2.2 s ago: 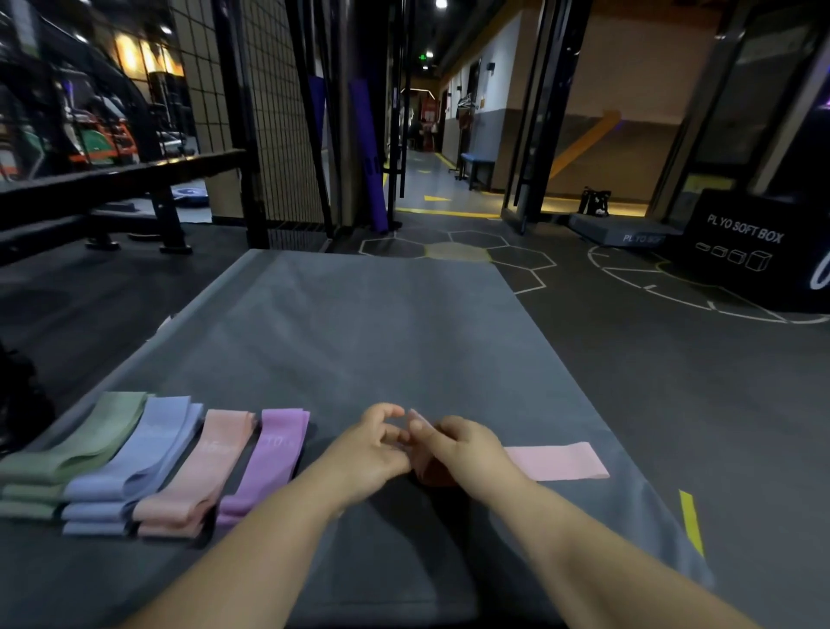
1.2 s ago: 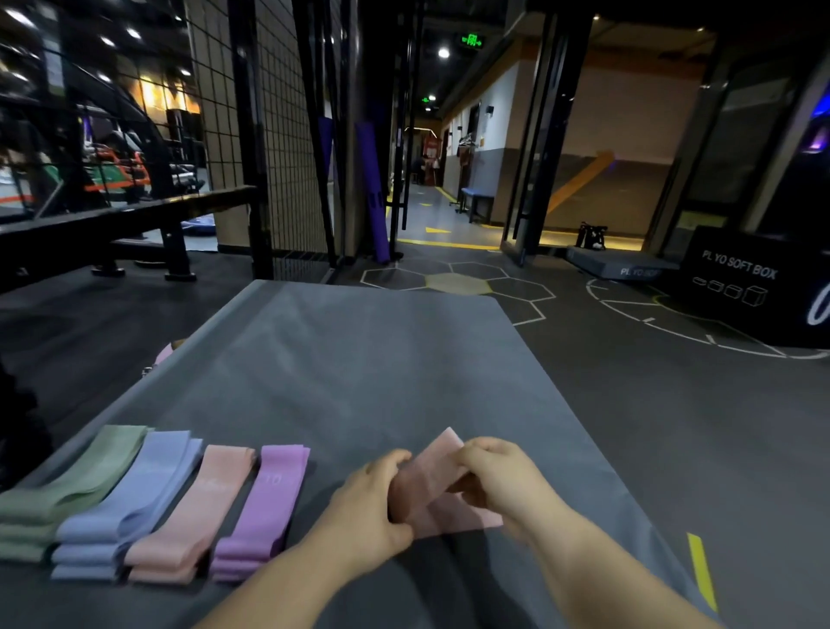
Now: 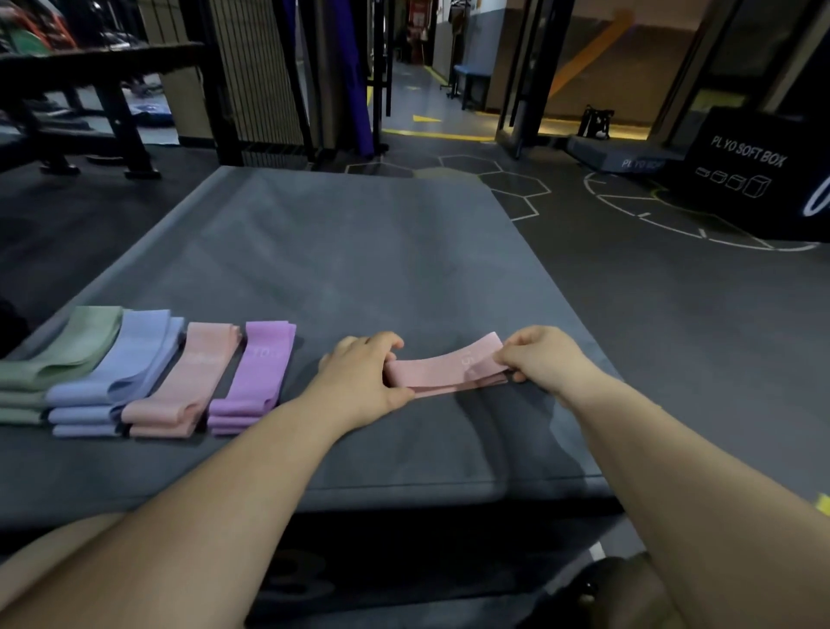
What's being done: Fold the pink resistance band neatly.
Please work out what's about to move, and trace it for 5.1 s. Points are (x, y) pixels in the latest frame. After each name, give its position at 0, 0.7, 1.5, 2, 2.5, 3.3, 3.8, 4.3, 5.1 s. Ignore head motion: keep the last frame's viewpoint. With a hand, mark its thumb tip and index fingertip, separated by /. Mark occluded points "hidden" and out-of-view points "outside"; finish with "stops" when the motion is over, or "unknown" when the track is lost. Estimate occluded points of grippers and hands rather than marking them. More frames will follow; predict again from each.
pink resistance band: (447, 370) (446, 373) (454, 374) (452, 373) (444, 373) (338, 343) (171, 361) (168, 376) (162, 374)
left hand: (414, 385)/(401, 336) (425, 384)/(412, 334) (426, 399)/(426, 353) (431, 397)/(428, 353) (394, 355)/(389, 346) (296, 367)/(285, 372) (134, 389)/(128, 388) (132, 384)/(119, 383) (121, 367)/(121, 363)
right hand: (498, 357)/(502, 360) (489, 356)/(500, 341) (472, 393)/(485, 343) (471, 389)/(480, 343) (489, 358)/(504, 376) (392, 311)/(391, 313) (227, 305)/(225, 296) (215, 328)/(207, 323) (203, 325)/(201, 307)

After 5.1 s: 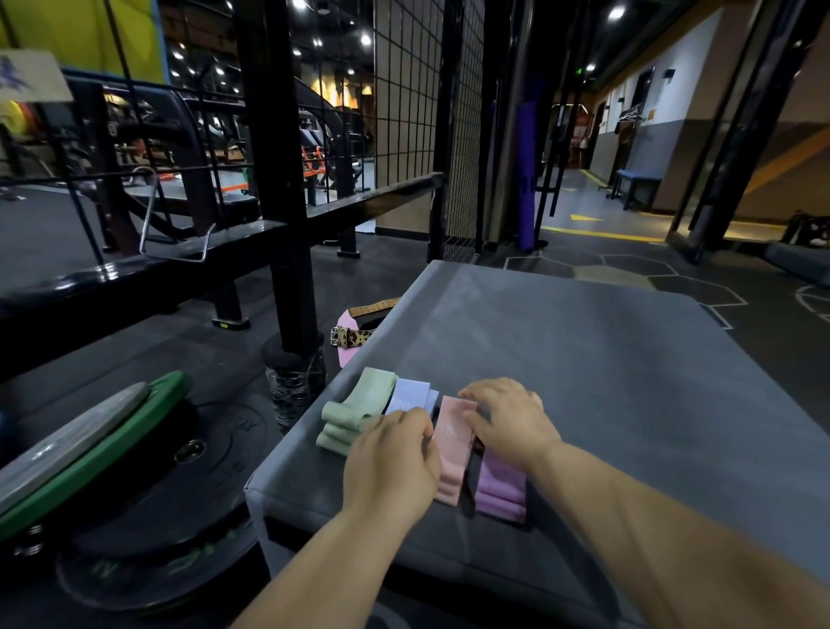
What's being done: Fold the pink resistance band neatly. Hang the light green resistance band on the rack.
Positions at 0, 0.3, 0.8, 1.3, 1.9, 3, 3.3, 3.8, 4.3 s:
light green resistance band: (363, 399) (363, 399) (363, 399) (363, 399) (363, 399) (357, 393) (338, 357) (263, 366) (259, 343)
left hand: (430, 432)/(427, 428) (441, 434)/(443, 423) (439, 460)/(440, 443) (432, 504)/(433, 513) (373, 428)/(376, 423) (371, 391)/(348, 387) (347, 334)/(315, 316) (235, 289)/(233, 316) (214, 261)/(214, 280)
right hand: (465, 405)/(459, 387) (451, 434)/(449, 399) (447, 450)/(450, 403) (446, 449)/(451, 405) (456, 409)/(454, 394) (373, 403)/(368, 391) (355, 352)/(361, 346) (233, 328)/(260, 312) (223, 255)/(219, 249)

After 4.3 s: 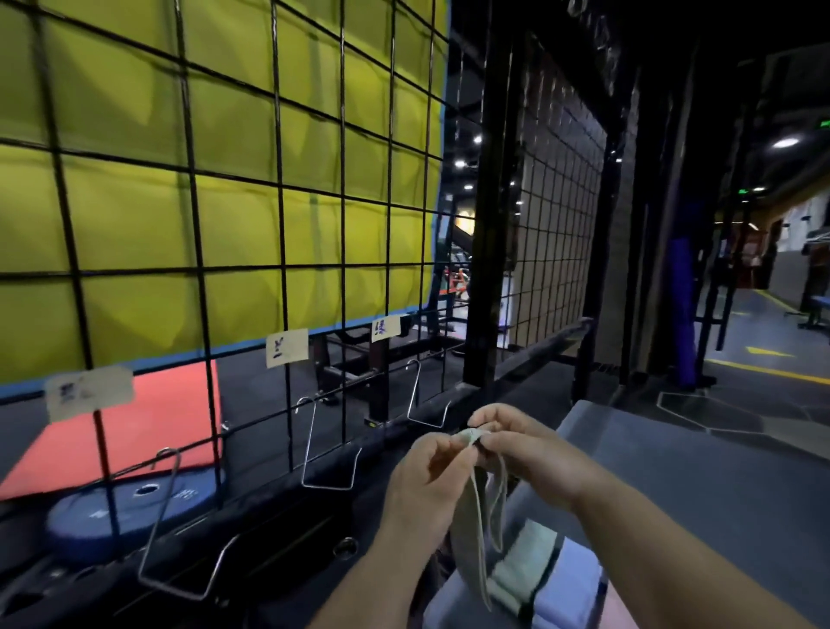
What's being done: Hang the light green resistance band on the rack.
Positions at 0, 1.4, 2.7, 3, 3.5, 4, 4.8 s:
light green resistance band: (477, 499) (481, 427) (469, 437) (478, 449) (478, 462) (464, 452) (478, 458)
left hand: (473, 446)/(470, 458) (434, 392)/(435, 392) (434, 377)/(447, 371) (442, 385)/(454, 380) (444, 389)/(454, 385) (442, 389)/(456, 389) (432, 409)/(443, 393)
right hand: (477, 442)/(467, 431) (446, 390)/(436, 392) (445, 385)/(420, 392) (441, 395)/(425, 401) (449, 395)/(449, 402) (453, 378)/(444, 391) (443, 412)/(432, 421)

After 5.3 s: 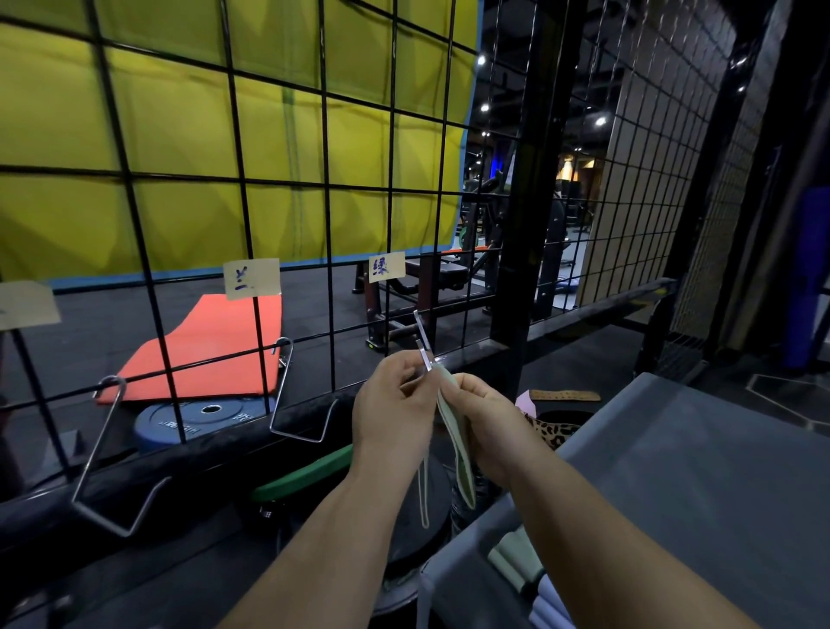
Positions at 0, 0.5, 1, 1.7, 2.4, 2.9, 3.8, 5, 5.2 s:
light green resistance band: (454, 434) (437, 450) (457, 439) (461, 441) (456, 440) (441, 442) (434, 431) (435, 439) (436, 439)
left hand: (436, 365)/(436, 353) (427, 377)/(439, 365) (429, 378)/(438, 362) (427, 379)/(439, 362) (424, 375)/(433, 363) (434, 411)/(431, 383) (436, 486)/(430, 466) (422, 508)/(426, 505) (423, 510)/(429, 527)
right hand: (435, 380)/(424, 390) (440, 388)/(415, 395) (448, 376)/(438, 391) (452, 381)/(429, 398) (445, 385)/(424, 394) (437, 415)/(418, 424) (440, 471)/(413, 475) (439, 488)/(433, 515) (438, 488)/(436, 516)

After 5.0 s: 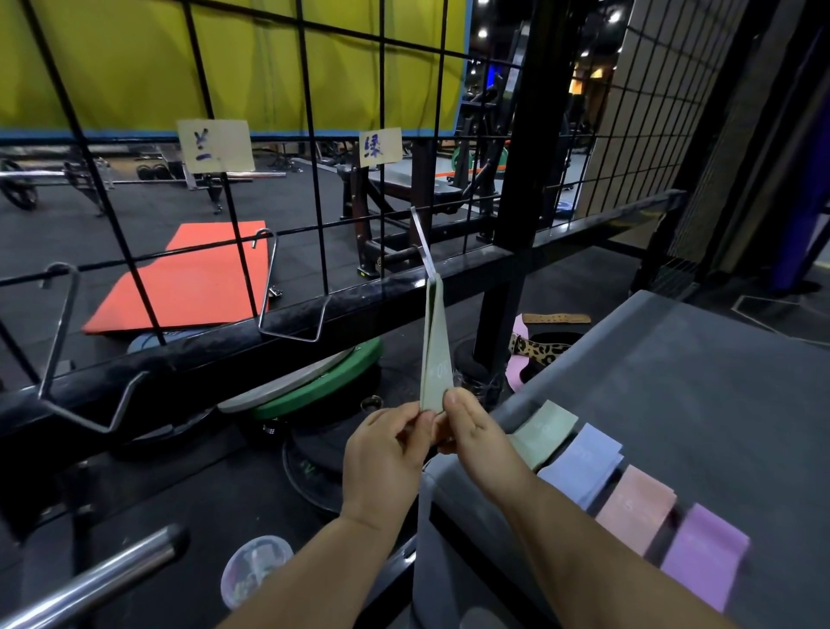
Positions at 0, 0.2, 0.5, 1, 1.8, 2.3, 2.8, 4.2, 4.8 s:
light green resistance band: (542, 433) (542, 433) (542, 433) (542, 433) (542, 433) (544, 426) (541, 413) (512, 359) (444, 293)
left hand: (424, 411)/(428, 409) (425, 413)/(432, 428) (424, 408)/(428, 409) (425, 409)/(426, 404) (455, 433)/(453, 418) (496, 457)/(495, 438) (543, 435)/(529, 375) (482, 345)/(467, 349) (448, 283)/(437, 272)
right hand: (441, 393)/(435, 418) (440, 394)/(439, 418) (441, 391)/(434, 418) (447, 390)/(438, 422) (500, 413)/(499, 423) (508, 449)/(536, 459) (531, 390)/(545, 407) (489, 342)/(491, 336) (448, 255)/(441, 236)

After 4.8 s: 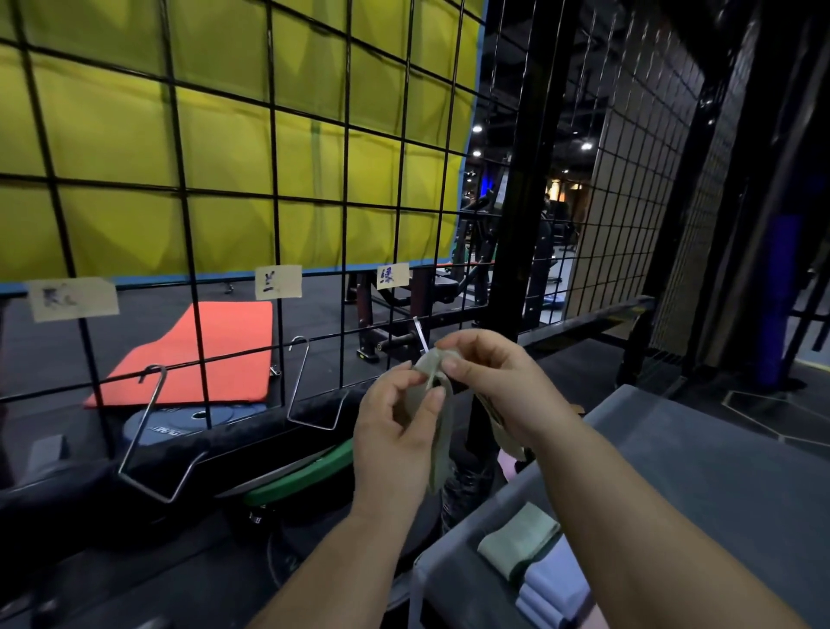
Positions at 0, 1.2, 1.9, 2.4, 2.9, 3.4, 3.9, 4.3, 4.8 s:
light green resistance band: (424, 431) (424, 431) (424, 431) (424, 431) (424, 431) (424, 431) (443, 448) (453, 449) (461, 446)
light green resistance band: (438, 405) (442, 420) (449, 417) (450, 409) (450, 409) (465, 414) (444, 434) (453, 434) (460, 436)
left hand: (442, 385)/(434, 377) (411, 371)/(417, 331) (429, 376)/(443, 340) (439, 359)/(447, 336) (438, 370)/(450, 342) (432, 366)/(447, 346) (427, 383)/(438, 353) (430, 383)/(434, 356) (426, 381)/(431, 361)
right hand: (442, 363)/(437, 347) (429, 351)/(424, 352) (439, 349)/(432, 351) (439, 356)/(434, 352) (445, 341)/(433, 356) (453, 365)/(439, 381) (444, 376)/(430, 387) (437, 372)/(426, 388) (436, 378)/(423, 388)

